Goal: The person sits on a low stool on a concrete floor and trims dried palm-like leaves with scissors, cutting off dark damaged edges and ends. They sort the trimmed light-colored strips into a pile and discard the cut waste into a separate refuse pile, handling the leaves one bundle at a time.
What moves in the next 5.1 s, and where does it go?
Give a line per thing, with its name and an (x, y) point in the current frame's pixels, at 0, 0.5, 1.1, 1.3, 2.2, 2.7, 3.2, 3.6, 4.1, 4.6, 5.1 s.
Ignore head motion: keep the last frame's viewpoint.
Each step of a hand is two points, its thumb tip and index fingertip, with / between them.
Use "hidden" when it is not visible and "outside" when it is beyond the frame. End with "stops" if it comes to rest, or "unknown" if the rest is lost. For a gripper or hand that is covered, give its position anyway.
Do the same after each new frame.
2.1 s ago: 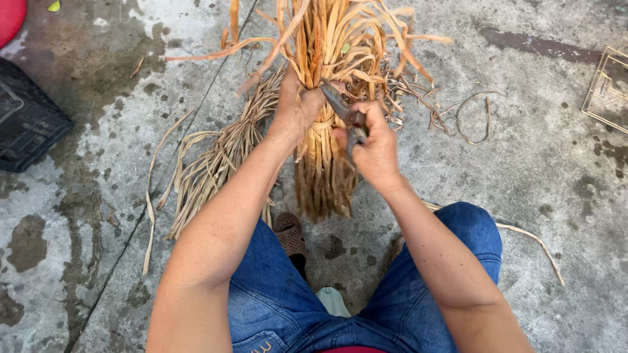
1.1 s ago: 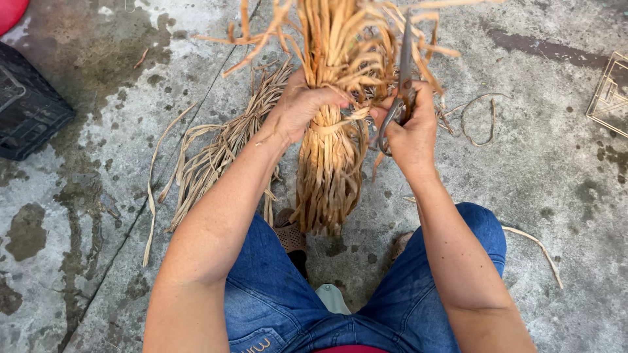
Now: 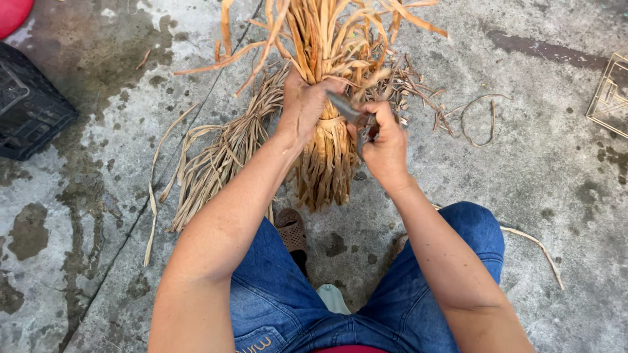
large metal scissors: (357, 118) (393, 173) (556, 106) (559, 105) (558, 112) (562, 117) (522, 125) (439, 131) (472, 132) (433, 135) (425, 142)
large bundle of dried leaves: (324, 98) (258, 90) (259, 85) (266, 88) (224, 112) (271, 140) (302, 158) (304, 149) stops
single dried leaf strip: hidden (328, 168) (483, 86) (489, 60) (489, 73) (503, 84) (460, 99) (413, 144) (385, 151) (378, 158) (352, 139)
left hand: (339, 86)/(330, 60) (251, 44)/(225, 22) (253, 40)/(243, 35) (263, 55)/(259, 45) (237, 77)/(220, 55) unknown
right hand: (352, 126)/(366, 113) (368, 188)/(367, 170) (516, 99)/(537, 96) (515, 101)/(544, 90) (517, 115)/(540, 95) (522, 116)/(545, 99) (482, 129)/(499, 107) (414, 154)/(418, 134) (443, 155)/(453, 138) (417, 151)/(426, 130) (404, 165)/(416, 120)

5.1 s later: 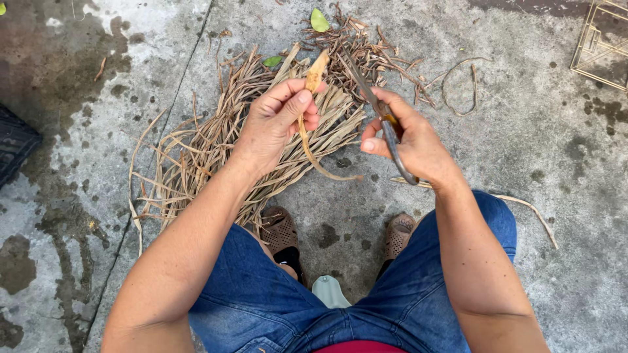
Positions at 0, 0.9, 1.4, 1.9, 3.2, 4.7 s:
large metal scissors: (383, 116) (341, 136) (360, 138) (405, 126) (467, 112) (499, 103)
single dried leaf strip: (303, 123) (224, 104) (206, 116) (165, 115) hidden hidden
left hand: (307, 96)/(320, 88) (138, 47)/(147, 50) (84, 70)/(90, 63) (74, 75)/(78, 71) (312, 83)/(305, 82) (374, 67)/(382, 64)
right hand: (362, 144)/(371, 92) (325, 159)/(327, 151) (343, 162)/(347, 154) (391, 136)/(389, 128) (442, 126)/(448, 110) (466, 106)/(473, 89)

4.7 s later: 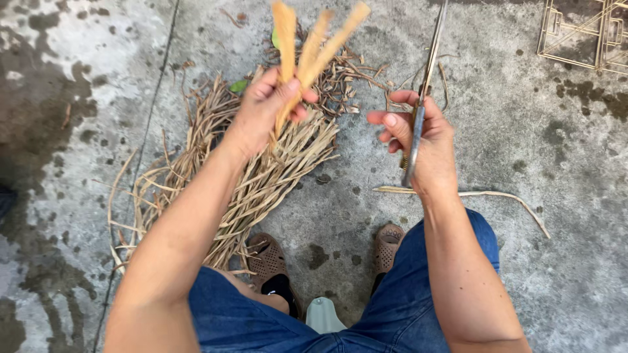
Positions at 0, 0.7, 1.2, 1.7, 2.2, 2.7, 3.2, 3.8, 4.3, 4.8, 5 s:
large metal scissors: (419, 108) (387, 125) (386, 129) (341, 159) (350, 147) (377, 138) (399, 129) (385, 135) (373, 132) (348, 137) (339, 138)
small bunch of dried leaf strips: (292, 86) (314, 164) (274, 151) (260, 150) (263, 150) (296, 168) (306, 178) (314, 183) (312, 177) (315, 164) (313, 172)
left hand: (292, 84)/(303, 79) (323, 163)/(335, 152) (288, 150)/(291, 137) (277, 144)/(277, 133) (280, 147)/(281, 134) (307, 164)/(317, 158) (310, 177)/(309, 165) (315, 185)/(317, 176) (298, 163)/(312, 131) (321, 180)/(302, 114) (327, 200)/(314, 122)
right hand: (385, 115)/(392, 96) (339, 145)/(355, 118) (345, 157)/(356, 114) (318, 189)/(327, 159) (327, 166)/(333, 159) (334, 154)/(348, 132) (355, 144)/(369, 120) (335, 165)/(353, 125) (329, 161)/(345, 130) (315, 176)/(326, 137) (314, 169)/(327, 139)

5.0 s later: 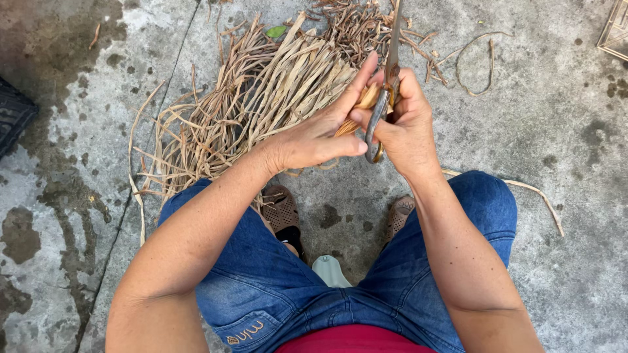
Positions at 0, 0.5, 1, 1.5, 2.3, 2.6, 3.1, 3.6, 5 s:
large metal scissors: (389, 80) (535, 61) (331, 108) (343, 110) (314, 108) (359, 89) (366, 80) (431, 76) (321, 144)
small bunch of dried leaf strips: (355, 113) (401, 80) (299, 89) (242, 84) (271, 83) (264, 96) (345, 88) (251, 31) (231, 25)
left hand: (365, 144)/(370, 53) (346, 110)/(345, 124) (269, 11)/(287, 28) outside/(134, 19) (209, 1)/(223, 24) (253, 24)/(254, 34) (340, 114)/(345, 102) (255, 26)/(262, 38) (215, 10)/(229, 23)
right hand: (355, 111)/(376, 81) (500, 43)/(519, 34) (309, 122)/(312, 97) (326, 134)/(326, 121) (291, 126)/(296, 102) (333, 110)/(341, 90) (346, 110)/(349, 91) (389, 96)/(416, 58) (327, 138)/(299, 139)

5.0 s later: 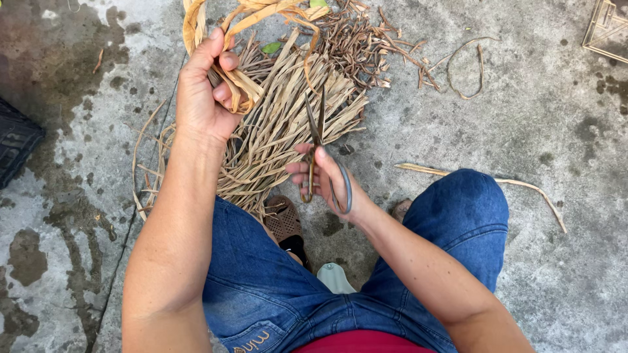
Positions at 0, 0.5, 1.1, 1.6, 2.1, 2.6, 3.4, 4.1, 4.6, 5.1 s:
large metal scissors: (319, 152) (343, 121) (352, 117) (335, 155) (334, 165) (314, 181) (346, 146) (341, 146) (370, 125) (373, 111)
small bunch of dried leaf strips: (228, 44) (232, 53) (213, 50) (197, 62) (193, 66) (191, 64) (222, 63) (269, 72) (261, 71) (325, 108)
left hand: (213, 32)/(226, 43) (219, 44)/(223, 56) (202, 41)/(214, 51) (179, 40)/(201, 51) (191, 48)/(201, 58) (181, 35)/(192, 42) (227, 45)/(234, 46) (284, 74)/(288, 71) (268, 76)/(264, 70) (330, 127)/(330, 123)
right hand: (324, 146)/(297, 148) (359, 110)/(324, 123) (347, 130)/(330, 123) (323, 185)/(315, 159) (309, 190)/(319, 154) (306, 213)/(308, 176) (331, 171)/(334, 143) (321, 170)/(328, 143) (339, 143)/(350, 121) (339, 126)/(358, 109)

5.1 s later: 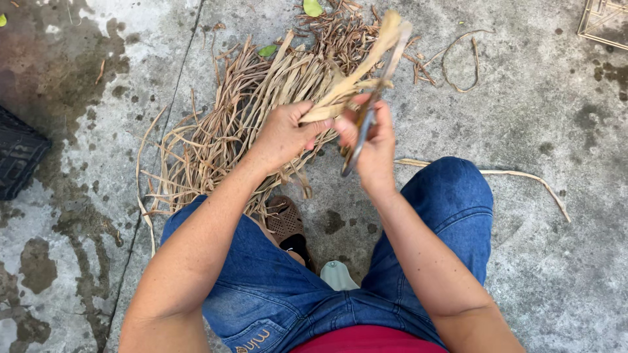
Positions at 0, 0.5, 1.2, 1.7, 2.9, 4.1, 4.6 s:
large metal scissors: (371, 106) (459, 85) (385, 108) (457, 89) (502, 163) (481, 114) (459, 101)
small bunch of dried leaf strips: (324, 106) (346, 112) (321, 99) (380, 131) (569, 209) (456, 175) (456, 175)
left hand: (329, 124)/(329, 121) (336, 133)/(338, 125) (328, 108)/(317, 105) (353, 163)/(345, 149) (337, 145)/(344, 120) (298, 131)/(299, 129) (341, 154)/(334, 135)
right hand: (338, 122)/(356, 104) (414, 89)/(445, 72) (352, 121)/(369, 105) (403, 97)/(436, 68) (510, 169)/(517, 162) (474, 131)/(471, 106) (435, 123)/(436, 96)

